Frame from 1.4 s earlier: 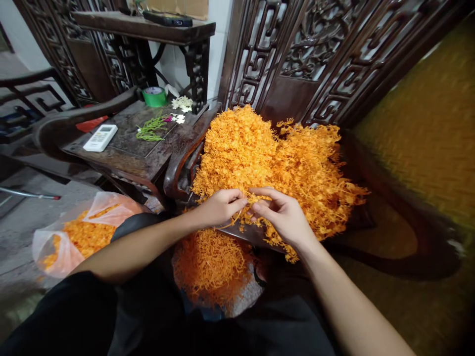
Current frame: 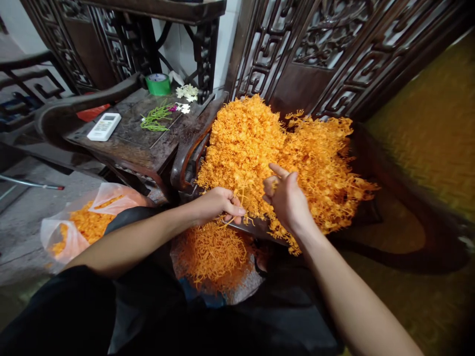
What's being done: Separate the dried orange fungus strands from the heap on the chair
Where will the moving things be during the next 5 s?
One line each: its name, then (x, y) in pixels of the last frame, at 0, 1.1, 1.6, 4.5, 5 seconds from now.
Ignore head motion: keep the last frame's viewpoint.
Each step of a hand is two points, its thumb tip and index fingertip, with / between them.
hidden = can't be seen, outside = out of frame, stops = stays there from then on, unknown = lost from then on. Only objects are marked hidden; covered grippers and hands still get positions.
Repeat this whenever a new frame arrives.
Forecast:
thin orange fungus stem: (237, 209) (240, 225) (229, 221) hidden hidden
left hand: (249, 215)/(240, 214) (246, 222)/(240, 221) (228, 231)/(227, 235) unknown
right hand: (291, 167)/(269, 168) (259, 184)/(251, 186) (268, 189)/(267, 182) unknown

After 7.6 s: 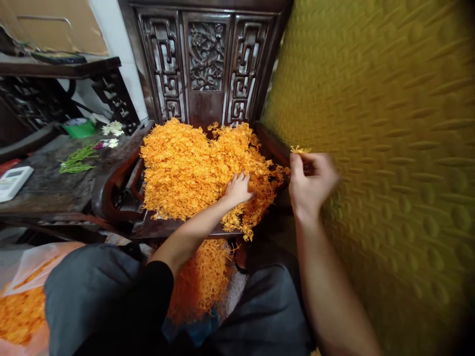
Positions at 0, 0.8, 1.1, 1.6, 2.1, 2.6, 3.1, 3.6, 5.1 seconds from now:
small orange fungus sprig: hidden (231, 160) (210, 162) (183, 163) (159, 147) (159, 138) hidden hidden hidden
left hand: (253, 191)/(250, 175) (231, 159)/(232, 153) (207, 167)/(210, 159) (182, 164)/(184, 163) (153, 150)/(161, 148) (160, 144)/(163, 141) (251, 190)/(255, 187) (255, 194)/(257, 196) (271, 113)/(274, 113)

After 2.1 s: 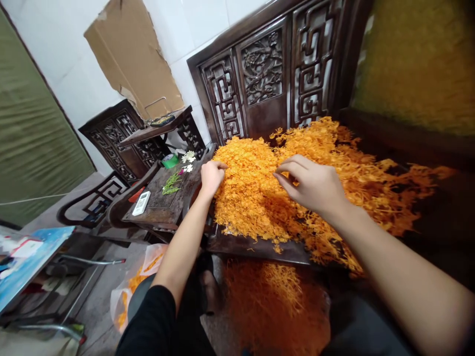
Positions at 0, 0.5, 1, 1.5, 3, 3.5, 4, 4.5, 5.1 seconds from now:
left hand: (220, 170)/(226, 167) (225, 164)/(227, 161) (358, 208)/(364, 203) (366, 214)/(370, 216) (379, 94)/(385, 91) (390, 130)/(403, 111) (353, 126)/(359, 119) (379, 161)/(381, 129) (367, 196)/(371, 187)
right hand: (276, 174)/(275, 174) (375, 167)/(370, 166) (402, 219)/(394, 208) (388, 216)/(391, 211) (354, 169)/(352, 163) (378, 169)/(378, 163) (387, 177)/(403, 166) (412, 171)/(397, 162) (392, 199)/(386, 202)

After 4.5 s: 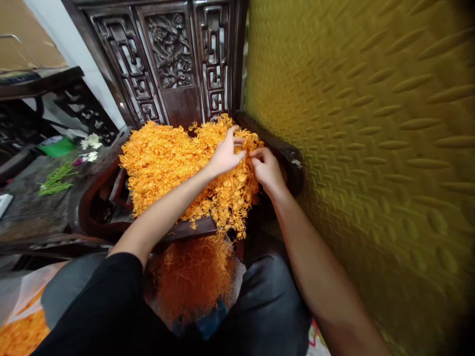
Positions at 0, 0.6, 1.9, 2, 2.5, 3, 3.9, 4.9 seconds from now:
large branched orange fungus strand: hidden hidden (241, 158) (242, 142) (147, 204) (89, 241) (131, 210) (164, 217)
left hand: (242, 152)/(242, 130) (240, 176)/(242, 170) unknown
right hand: (255, 158)/(250, 153) (250, 176)/(250, 179) (283, 133)/(273, 140) (282, 131)/(270, 135) (151, 186)/(127, 173) (122, 237)/(102, 241) (130, 201)/(142, 195) (142, 170)/(157, 175)

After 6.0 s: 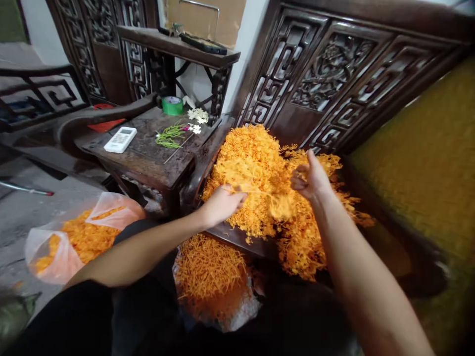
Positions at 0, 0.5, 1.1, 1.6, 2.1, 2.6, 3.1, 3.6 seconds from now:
large branched orange fungus strand: (252, 194) (240, 183) (238, 188) (234, 177) (242, 179) (246, 185) (250, 183) (256, 185)
left hand: (254, 191)/(242, 202) (270, 201)/(258, 198) (267, 207)/(241, 197) (265, 198)/(236, 188) (265, 198)/(236, 189) (268, 214)/(238, 199) (271, 213)/(241, 202) (277, 211)/(244, 198)
right hand: (314, 144)/(307, 165) (276, 172)/(268, 185) (264, 193)/(266, 187) (291, 175)/(297, 180) unknown

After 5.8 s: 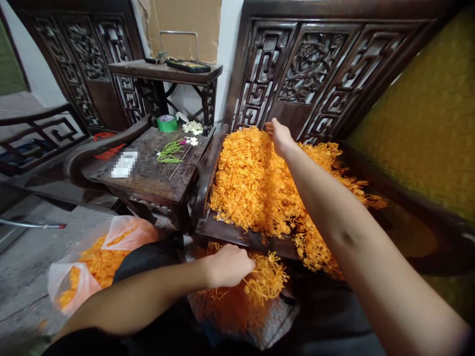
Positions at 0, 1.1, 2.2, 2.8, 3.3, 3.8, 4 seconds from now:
large branched orange fungus strand: (263, 277) (265, 205) (253, 208) (256, 205) (258, 184) (286, 204) (282, 202)
left hand: (241, 269)/(243, 272) (263, 207)/(262, 231) (252, 213)/(239, 236) (264, 205)/(254, 230) (261, 196)/(259, 224) (293, 212)/(277, 233) (290, 210)/(275, 231)
right hand: (275, 108)/(263, 124) (289, 201)/(282, 197) (338, 167)/(315, 174) (278, 205)/(286, 215) (302, 194)/(300, 194) (297, 198)/(291, 211) (295, 193)/(292, 205)

